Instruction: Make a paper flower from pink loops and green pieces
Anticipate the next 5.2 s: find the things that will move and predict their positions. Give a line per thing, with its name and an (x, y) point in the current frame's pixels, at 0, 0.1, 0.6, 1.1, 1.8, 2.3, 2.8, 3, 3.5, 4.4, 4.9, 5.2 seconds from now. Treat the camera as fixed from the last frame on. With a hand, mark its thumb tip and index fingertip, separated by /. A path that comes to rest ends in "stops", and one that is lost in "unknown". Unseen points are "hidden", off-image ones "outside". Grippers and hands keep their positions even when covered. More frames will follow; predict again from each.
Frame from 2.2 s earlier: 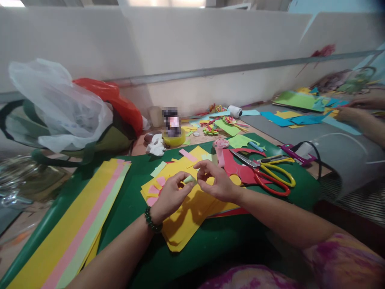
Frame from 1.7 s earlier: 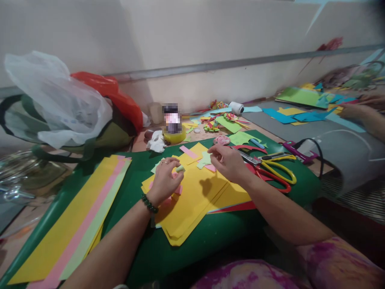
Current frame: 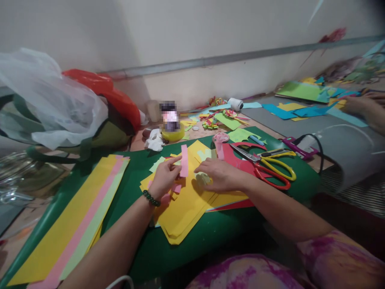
pink glue gun: (220, 143) (220, 143) (220, 143) (220, 143) (239, 133) (219, 185) (213, 185) (213, 185) (213, 183) (230, 156) (221, 141) (219, 143)
small light green paper piece: (203, 177) (203, 180) (195, 177) (190, 177) (195, 192) (195, 194) (194, 193) (193, 193) (193, 194) (192, 194) (182, 172) (180, 167)
left hand: (184, 167)/(183, 156) (185, 166)/(184, 155) (198, 179)/(191, 188) (195, 177)/(190, 183) (188, 192)/(189, 193) (188, 192)/(189, 194) (188, 192)/(189, 193) (188, 192)/(189, 194) (188, 192)/(189, 193) (190, 191)/(192, 191) (186, 170)/(179, 173) (182, 168)/(174, 167)
right hand: (204, 184)/(196, 174) (208, 193)/(198, 180) (205, 175)/(196, 170) (195, 198)/(196, 184) (233, 144)/(235, 139) (221, 194)/(221, 196) (213, 194)/(219, 198) (212, 193)/(219, 196) (212, 192)/(222, 195) (230, 162)/(239, 180) (215, 145)/(223, 157) (218, 151)/(227, 159)

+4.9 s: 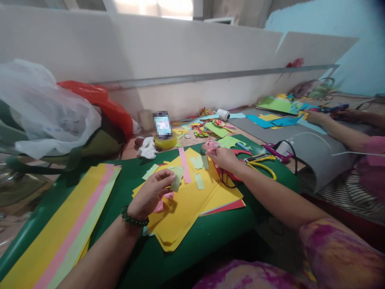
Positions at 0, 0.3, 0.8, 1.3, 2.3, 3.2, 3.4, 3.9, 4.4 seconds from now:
small light green paper piece: (176, 177) (173, 172) (177, 176) (185, 175) (186, 177) (187, 179) stops
left hand: (180, 175)/(173, 178) (176, 173)/(168, 173) (181, 175)/(176, 177) (187, 178)/(185, 181) (188, 180)/(186, 183) (189, 182)/(188, 186) stops
right hand: (206, 152)/(214, 163) (210, 157)/(218, 165) (185, 185)/(181, 187) (184, 173)/(192, 174) (184, 177)/(193, 171) (187, 179)/(190, 169) stops

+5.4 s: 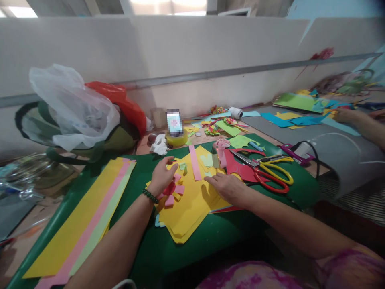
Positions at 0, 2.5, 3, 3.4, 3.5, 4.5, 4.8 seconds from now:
pink glue gun: (221, 148) (218, 184) (220, 187) (221, 187) (222, 181) (221, 148) (220, 147)
small light green paper piece: (209, 176) (199, 197) (200, 196) (199, 196) (200, 196) (177, 164) (187, 169)
left hand: (178, 162)/(175, 159) (193, 194)/(194, 197) (193, 193)/(194, 197) (193, 194)/(194, 197) (193, 194)/(194, 197) (181, 163)/(173, 164) (191, 169)/(184, 168)
right hand: (219, 185)/(208, 183) (219, 195)/(230, 199) (220, 196)/(232, 199) (224, 197)/(232, 201) (224, 192)/(233, 197) (218, 157)/(228, 167) (198, 178)/(193, 177)

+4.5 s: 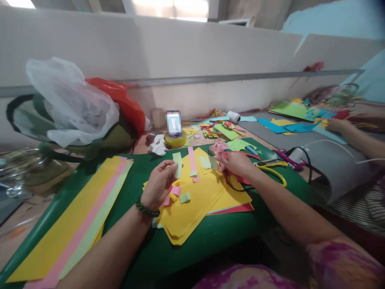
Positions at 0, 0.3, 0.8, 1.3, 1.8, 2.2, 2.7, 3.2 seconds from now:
small light green paper piece: (177, 165) (187, 170) (194, 172) (196, 175) (197, 176) (198, 177) (159, 157) (194, 187)
left hand: (181, 163)/(173, 165) (191, 169)/(183, 169) (198, 173)/(193, 176) (200, 177)/(197, 180) (201, 179)/(197, 181) (200, 183)/(199, 182) (159, 160)/(155, 159) (194, 191)/(196, 188)
right hand: (216, 159)/(226, 170) (197, 179)/(192, 178) (193, 172)/(199, 174) (194, 172)/(202, 174) (195, 175)/(202, 168) (194, 175)/(200, 167) (197, 174)/(198, 177) (189, 188)/(185, 184)

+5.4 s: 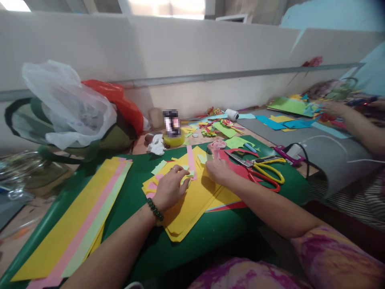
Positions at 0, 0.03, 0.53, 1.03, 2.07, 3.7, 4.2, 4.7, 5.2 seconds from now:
pink glue gun: (217, 147) (217, 147) (217, 147) (217, 150) (221, 182) (222, 186) (227, 143) (217, 147) (216, 144)
small light green paper piece: (203, 160) (203, 160) (198, 182) (199, 196) (199, 195) (200, 195) (199, 189) (186, 175) (186, 172)
left hand: (187, 178)/(190, 175) (187, 178)/(190, 175) (199, 174)/(196, 190) (199, 191)/(201, 198) (193, 193)/(195, 196) (192, 193)/(195, 196) (197, 188)/(197, 191) (189, 170)/(183, 173) (188, 169)/(181, 172)
right hand: (209, 169)/(207, 169) (210, 168)/(208, 169) (205, 182)/(207, 187) (216, 163)/(227, 162) (221, 197)/(220, 196) (222, 201)/(229, 202) (220, 148)/(225, 159) (211, 150)/(217, 158) (212, 154)/(220, 157)

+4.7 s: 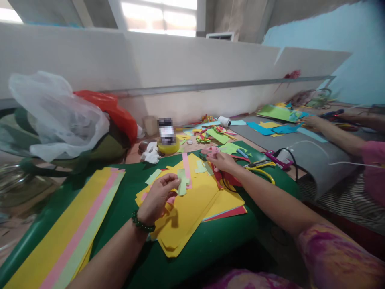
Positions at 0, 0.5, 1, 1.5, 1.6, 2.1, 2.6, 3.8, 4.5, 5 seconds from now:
left hand: (185, 179)/(178, 182) (184, 177)/(176, 180) (184, 178)/(177, 182) (188, 182)/(185, 185) (189, 183)/(185, 185) (189, 184)/(187, 186) (190, 184)/(188, 185) (172, 174)/(170, 169) (184, 183)/(185, 184) (183, 184)/(186, 187)
right hand: (206, 157)/(212, 164) (207, 161)/(215, 163) (187, 185)/(184, 187) (185, 178)/(193, 180) (186, 178)/(194, 180) (186, 179)/(194, 178) (189, 183)/(189, 173) (196, 172)/(199, 171) (199, 173)/(201, 167) (200, 171)/(200, 167)

